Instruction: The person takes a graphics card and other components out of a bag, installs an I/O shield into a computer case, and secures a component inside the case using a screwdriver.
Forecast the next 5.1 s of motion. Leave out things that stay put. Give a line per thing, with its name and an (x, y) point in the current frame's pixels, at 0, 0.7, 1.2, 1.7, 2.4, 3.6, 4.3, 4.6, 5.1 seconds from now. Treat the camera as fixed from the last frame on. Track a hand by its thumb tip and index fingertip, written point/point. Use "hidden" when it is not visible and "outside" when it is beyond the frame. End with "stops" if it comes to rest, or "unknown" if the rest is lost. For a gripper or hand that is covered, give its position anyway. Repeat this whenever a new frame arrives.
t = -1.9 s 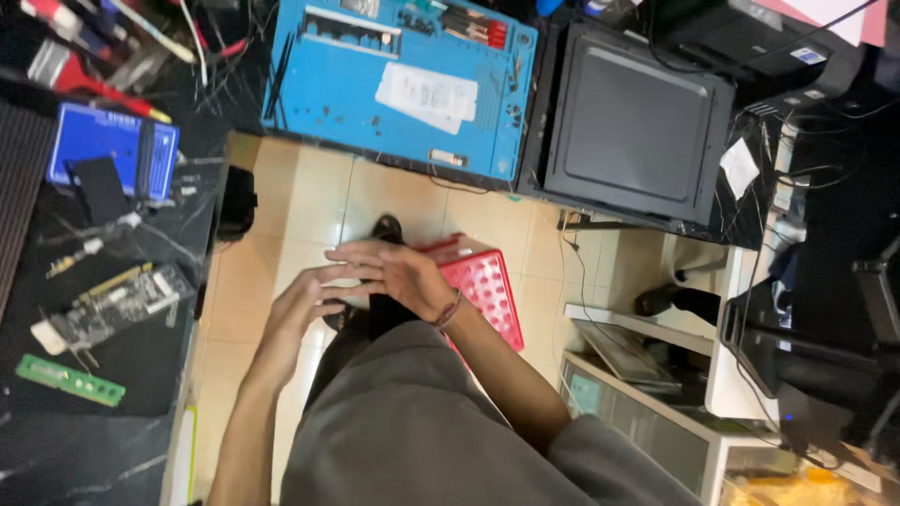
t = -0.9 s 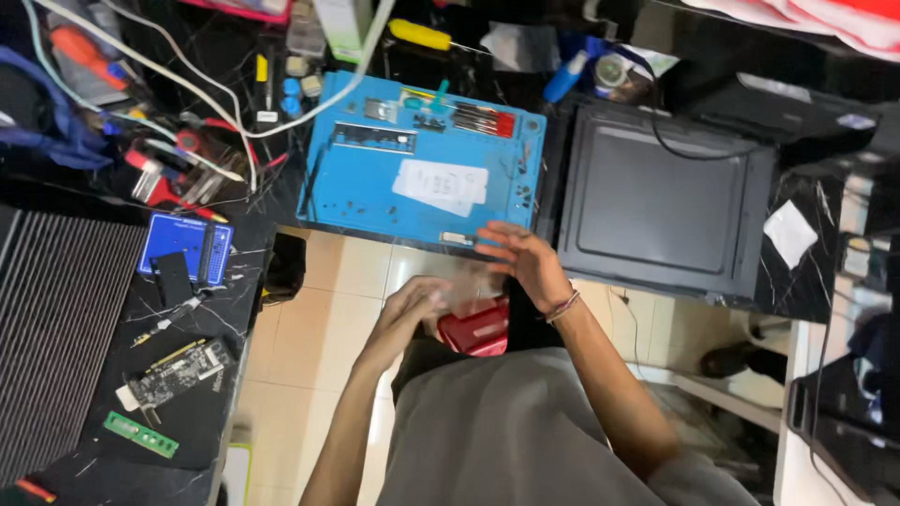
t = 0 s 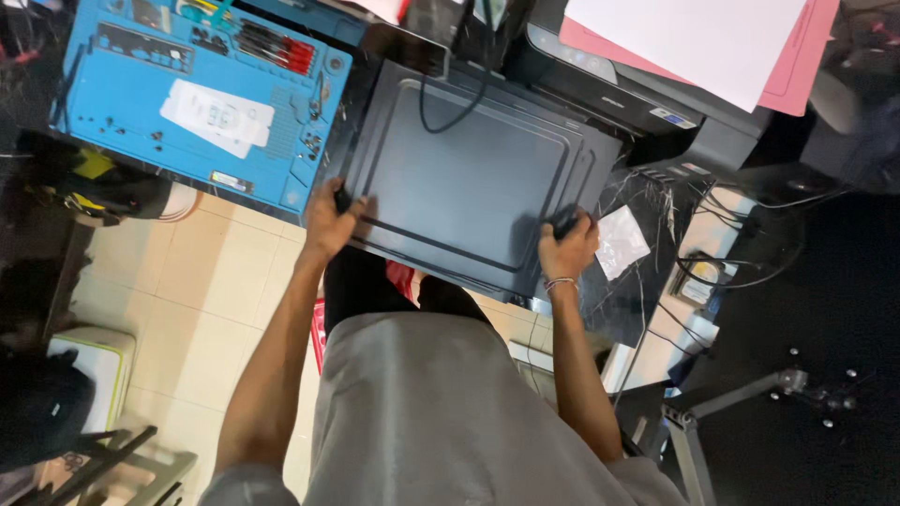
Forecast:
dark grey computer case side panel: (475, 180) (472, 188) (457, 205) (425, 236) (453, 206) (408, 205) stops
narrow black metal slot bracket: hidden hidden hidden hidden hidden (327, 138) (286, 183) (274, 196) (204, 210)
left hand: (363, 200)/(341, 181) (371, 191)/(359, 207) (356, 210)/(346, 223) (328, 254)/(323, 269) (365, 211)/(339, 197) (302, 130)/(304, 136) (287, 228)/(282, 215) (281, 248)/(255, 240) (230, 268)/(192, 261)
right hand: (545, 228)/(577, 212) (549, 227)/(566, 220) (541, 220)/(551, 222) (515, 232)/(523, 228) (549, 215)/(577, 230) (365, 119)/(358, 101) (286, 164)/(278, 157) (285, 200)/(263, 174) (229, 218)/(213, 197)

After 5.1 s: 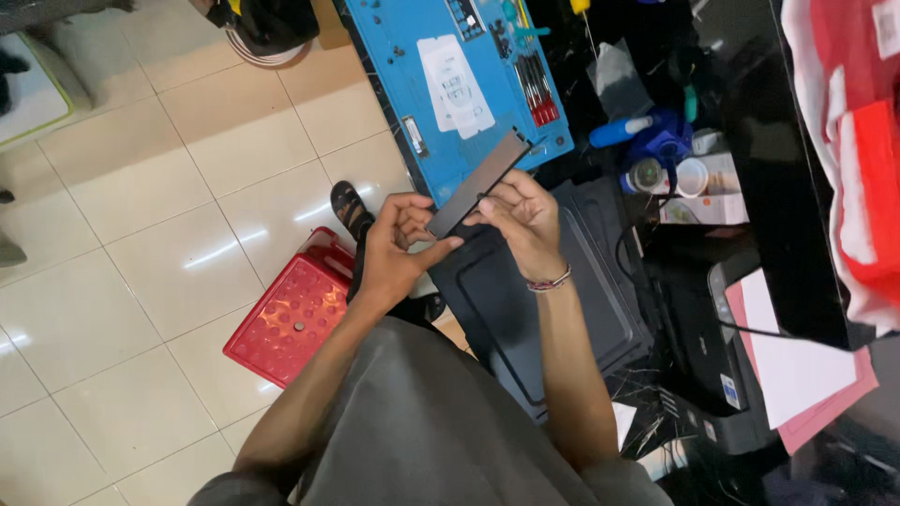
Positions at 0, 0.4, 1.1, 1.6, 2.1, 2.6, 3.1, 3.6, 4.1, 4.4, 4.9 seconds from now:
narrow black metal slot bracket: (478, 184) outside outside outside outside outside outside outside outside outside outside
left hand: (454, 240)/(425, 204) (275, 81)/(234, 43) outside outside outside outside outside outside outside outside outside
right hand: (485, 205)/(485, 178) (248, 25)/outside outside outside outside outside outside outside outside outside outside

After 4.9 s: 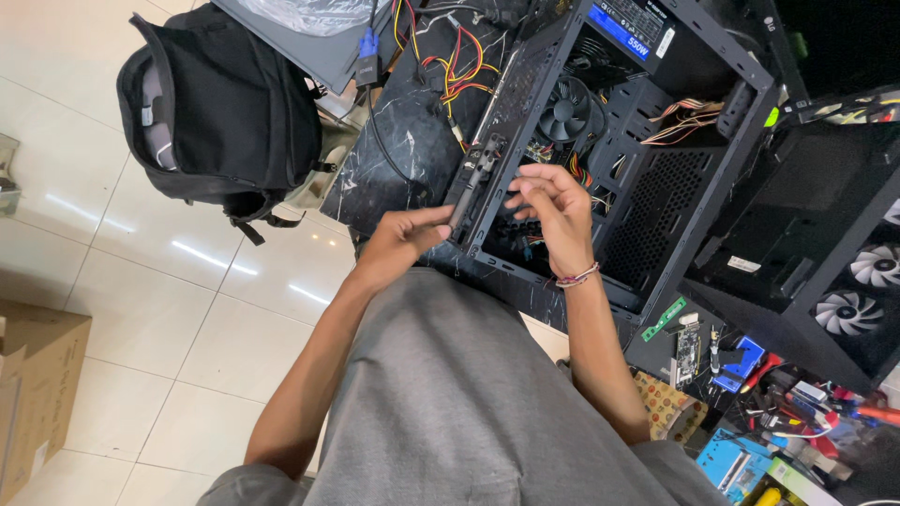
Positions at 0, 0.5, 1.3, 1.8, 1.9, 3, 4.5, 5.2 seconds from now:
narrow black metal slot bracket: (467, 191) (478, 189) (476, 179) (466, 165) (467, 166) (478, 171) stops
left hand: (448, 230)/(452, 205) (459, 238)/(463, 198) (465, 228)/(470, 180) (455, 213)/(458, 164) (453, 213)/(457, 164) (459, 223)/(467, 169) (461, 206)/(473, 157) (455, 225)/(478, 161)
right hand: (526, 186)/(522, 170) (524, 187)/(520, 170) (507, 191)/(506, 172) (507, 190)/(509, 172) (512, 195)/(516, 179) (512, 196)/(521, 181) (508, 194)/(512, 176) (506, 188)/(509, 169)

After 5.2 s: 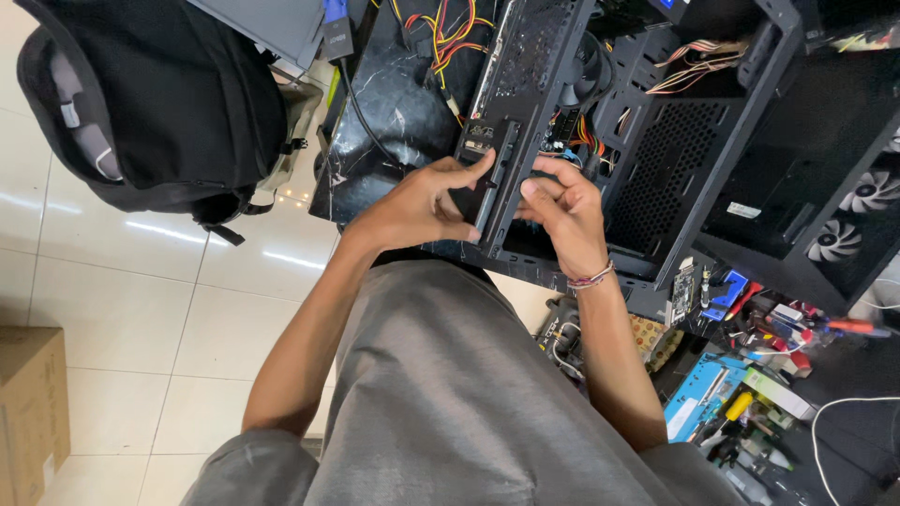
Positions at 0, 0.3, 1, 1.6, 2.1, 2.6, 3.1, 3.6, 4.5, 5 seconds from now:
left hand: (476, 234)/(494, 158) (478, 236)/(490, 158) (480, 220)/(489, 156) (479, 208)/(487, 153) (483, 206)/(490, 152) (491, 199)/(495, 153) (477, 205)/(482, 150) (479, 204)/(477, 143) (485, 209)/(477, 141) (483, 215)/(477, 128)
right hand: (526, 185)/(525, 161) (526, 186)/(525, 163) (525, 187)/(524, 164) (524, 187)/(524, 162) (524, 184)/(522, 156) (524, 184)/(521, 145) (518, 189)/(522, 165) (532, 192)/(532, 182) (528, 185)/(527, 179) (522, 182)/(519, 179)

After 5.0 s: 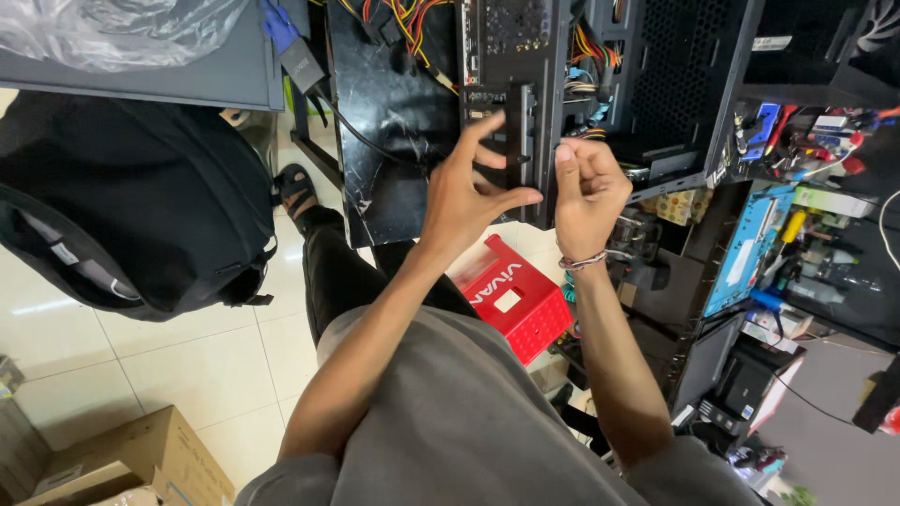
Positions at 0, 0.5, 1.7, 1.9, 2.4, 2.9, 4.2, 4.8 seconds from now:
narrow black metal slot bracket: (522, 149) (520, 157) (522, 159) (523, 159) (524, 161) (510, 151) (782, 221) (819, 225)
left hand: (541, 200)/(501, 113) (514, 224)/(512, 103) (517, 227)/(523, 83) (513, 226)/(525, 88) (527, 229)/(523, 93) (516, 175)/(487, 96) (755, 223)/(766, 207) (805, 226)/(803, 215)
right hand: (566, 149)/(560, 145) (562, 151)/(556, 152) (558, 152)/(552, 152) (557, 152)/(551, 152) (559, 151)/(552, 155) (562, 152)/(554, 152) (752, 226)/(759, 222) (792, 235)/(794, 233)

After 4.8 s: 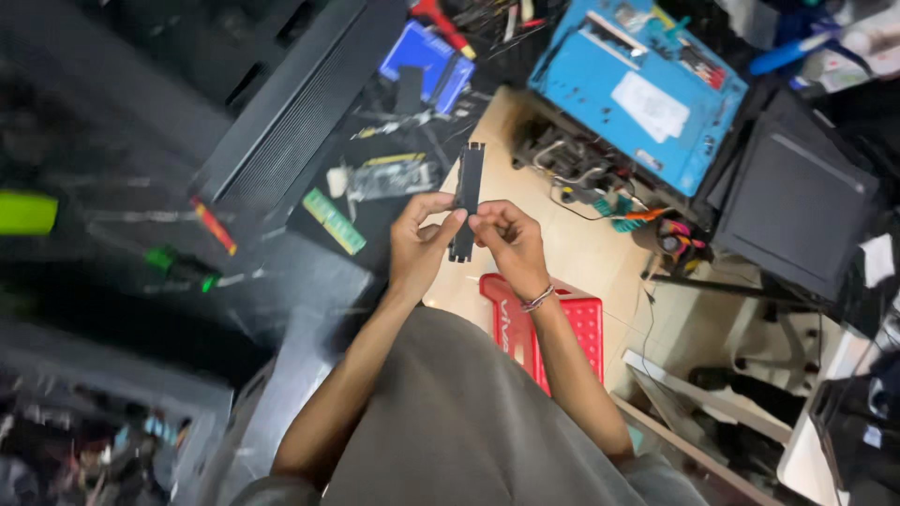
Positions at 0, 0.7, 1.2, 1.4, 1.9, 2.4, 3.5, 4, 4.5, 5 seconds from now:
narrow black metal slot bracket: (465, 201) (513, 116) (560, 86) (543, 89) (571, 56) (571, 71) (571, 71) (571, 71) (571, 71) hidden
green-handled screwdriver: (197, 274) (197, 274) (197, 274) (197, 274) (197, 274) (197, 274) (197, 274) (197, 274) (197, 274) (73, 286)
left hand: (459, 215)/(450, 201) (541, 89)/(523, 89) (591, 67)/(583, 66) (593, 63)/(604, 76) (601, 20)/(676, 31) (503, 138)/(552, 118) (237, 393)/(165, 408) (183, 308)/(178, 310) (208, 298)/(190, 290) (44, 340)/outside
right hand: (474, 225)/(478, 213) (547, 109)/(544, 93) (602, 67)/(590, 62) (598, 69)/(586, 63) (651, 55)/(652, 53) (549, 103)/(519, 130) (166, 375)/(174, 428) (234, 270)/(210, 270) (218, 271)/(208, 265) (142, 291)/(122, 283)

